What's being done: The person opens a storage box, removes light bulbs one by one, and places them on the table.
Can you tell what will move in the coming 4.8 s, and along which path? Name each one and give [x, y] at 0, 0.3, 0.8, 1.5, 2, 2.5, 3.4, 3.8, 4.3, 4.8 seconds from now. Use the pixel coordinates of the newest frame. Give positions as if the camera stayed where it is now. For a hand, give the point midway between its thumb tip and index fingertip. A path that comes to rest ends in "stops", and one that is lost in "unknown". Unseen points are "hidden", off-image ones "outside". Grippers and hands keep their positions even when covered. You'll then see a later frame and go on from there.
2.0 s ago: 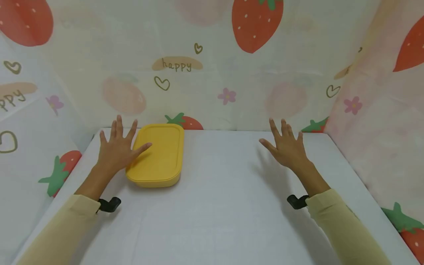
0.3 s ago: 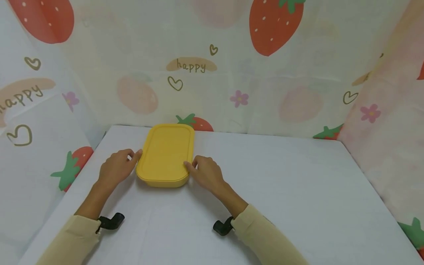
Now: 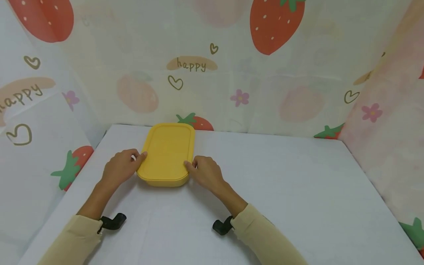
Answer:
yellow plastic box lid: [167, 152] [167, 151] [167, 149] [180, 148] [194, 156] [205, 168] [220, 195] [220, 203] [218, 207] [217, 210]
left hand: [145, 157] [145, 157] [144, 155] [154, 154] [166, 163] [177, 174] [193, 199] [193, 206] [190, 211] [189, 216]
right hand: [189, 166] [190, 165] [189, 163] [202, 165] [217, 173] [228, 186] [243, 214] [242, 219] [240, 226] [239, 228]

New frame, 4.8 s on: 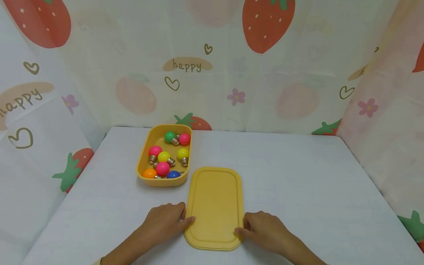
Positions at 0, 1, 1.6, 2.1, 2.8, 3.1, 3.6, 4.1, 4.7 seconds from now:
left hand: [187, 215] [165, 165] [144, 140] [145, 138] [146, 142] stops
right hand: [237, 226] [225, 184] [198, 162] [187, 156] [172, 154] [170, 149] [166, 153] [163, 157] [164, 158]

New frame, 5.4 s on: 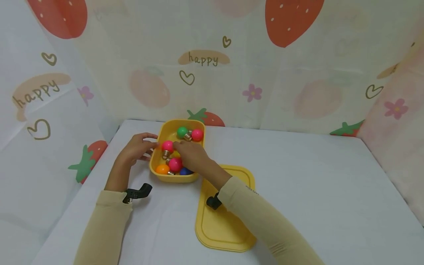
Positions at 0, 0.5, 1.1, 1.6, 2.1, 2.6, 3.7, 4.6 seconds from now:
yellow light bulb: [176, 154] [177, 152] [183, 152] [192, 150] [198, 146] [209, 138] [224, 139] [228, 145]
right hand: [177, 152] [177, 150] [181, 153] [190, 149] [196, 144] [206, 136] [220, 137] [224, 141]

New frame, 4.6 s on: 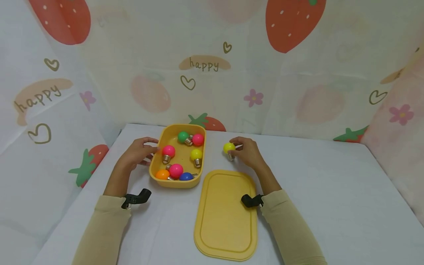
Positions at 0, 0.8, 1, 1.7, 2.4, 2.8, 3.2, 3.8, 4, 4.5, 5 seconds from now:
right hand: [225, 146] [227, 146] [227, 145] [226, 134] [204, 144] [190, 155] [182, 161] [177, 164] [176, 166] stops

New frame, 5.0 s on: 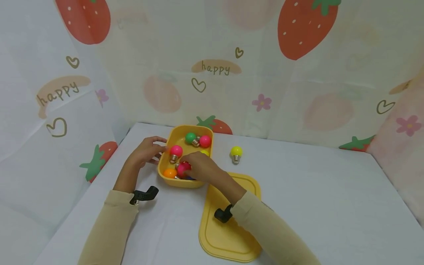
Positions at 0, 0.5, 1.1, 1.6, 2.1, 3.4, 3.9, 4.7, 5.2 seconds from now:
pink light bulb: [184, 169] [187, 166] [195, 162] [202, 156] [210, 152] [232, 143] [238, 143] [249, 151] [249, 154]
right hand: [181, 167] [184, 164] [193, 160] [200, 155] [207, 150] [229, 140] [234, 140] [246, 148] [245, 150]

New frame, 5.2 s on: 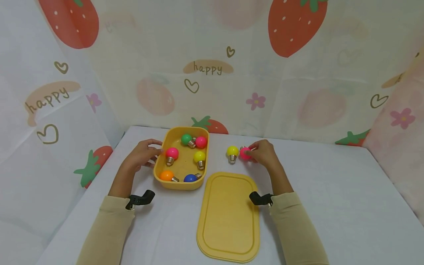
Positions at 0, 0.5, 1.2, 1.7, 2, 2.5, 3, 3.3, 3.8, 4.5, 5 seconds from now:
right hand: [241, 150] [242, 151] [242, 152] [241, 153] [242, 153] [243, 148] [243, 141] [240, 140] [231, 141] [217, 145] [207, 150]

